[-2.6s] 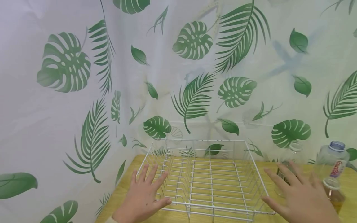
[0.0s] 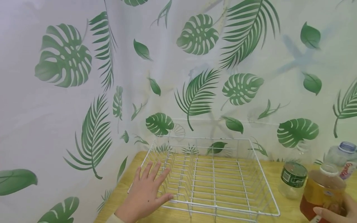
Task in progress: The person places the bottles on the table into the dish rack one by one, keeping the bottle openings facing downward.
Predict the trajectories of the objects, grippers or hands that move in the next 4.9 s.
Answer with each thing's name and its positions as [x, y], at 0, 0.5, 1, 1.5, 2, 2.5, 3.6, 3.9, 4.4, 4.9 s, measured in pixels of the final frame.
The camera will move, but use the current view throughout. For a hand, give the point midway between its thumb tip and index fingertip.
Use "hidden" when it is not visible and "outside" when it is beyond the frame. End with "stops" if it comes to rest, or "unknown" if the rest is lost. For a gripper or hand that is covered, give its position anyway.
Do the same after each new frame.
plastic bottle with red and gold label: hidden [280, 180] [233, 186] [222, 190] [223, 192] [228, 186] [239, 194] [239, 196] [241, 195] [243, 195]
left hand: [178, 174] [187, 170] [215, 176] [224, 184] [224, 184] [224, 184] [235, 191] [236, 194] [238, 193] [205, 171]

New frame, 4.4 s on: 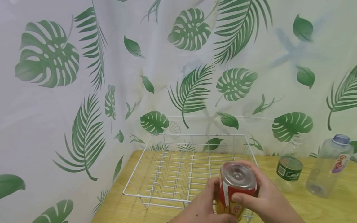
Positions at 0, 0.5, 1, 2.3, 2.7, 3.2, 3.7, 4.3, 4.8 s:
plastic bottle with red and gold label: [235, 192] [237, 192] [238, 193] [237, 194] [235, 194] [238, 177] [225, 147] [210, 130] [202, 136]
left hand: [233, 190] [199, 169] [162, 158] [147, 164] stops
right hand: [232, 171] [234, 170] [235, 170] [235, 170] [235, 171] [242, 155] [226, 130] [215, 116] [208, 122]

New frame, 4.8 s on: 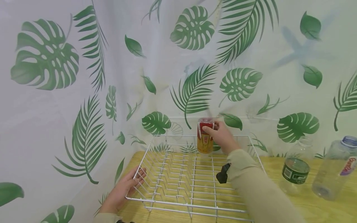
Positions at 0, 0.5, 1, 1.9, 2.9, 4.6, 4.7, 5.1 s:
right hand: [211, 122] [209, 125] [209, 126] [217, 118] [263, 128] unknown

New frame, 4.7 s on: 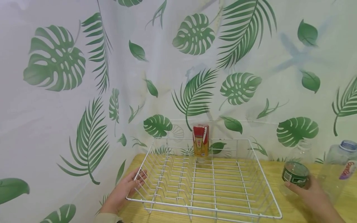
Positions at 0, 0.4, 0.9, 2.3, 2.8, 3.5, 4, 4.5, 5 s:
clear plastic bottle with green label: hidden [296, 172] [295, 168] [253, 179] [237, 193] [229, 206] [228, 207] [223, 203] [226, 192]
left hand: [149, 168] [149, 169] [150, 169] [178, 163] [212, 184] [224, 198] [223, 199] [219, 196] [223, 189]

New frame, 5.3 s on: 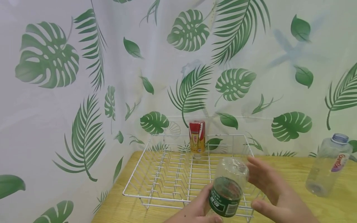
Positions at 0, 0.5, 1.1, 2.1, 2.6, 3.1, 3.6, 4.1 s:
clear plastic bottle with green label: [227, 193] [237, 202] [236, 206] [243, 205] [245, 204] [245, 203] [246, 203] [248, 201]
left hand: [225, 188] [234, 203] [236, 207] [204, 175] [169, 159] [148, 158] [146, 162] [147, 164]
right hand: [249, 171] [238, 176] [233, 184] [238, 180] [239, 179] [239, 178] [240, 178] [246, 174]

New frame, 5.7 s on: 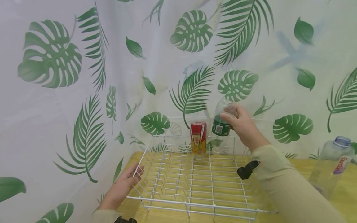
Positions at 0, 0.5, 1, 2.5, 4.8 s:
clear plastic bottle with green label: [222, 126] [217, 135] stops
right hand: [226, 109] [221, 117] [219, 118] [243, 111] [318, 168]

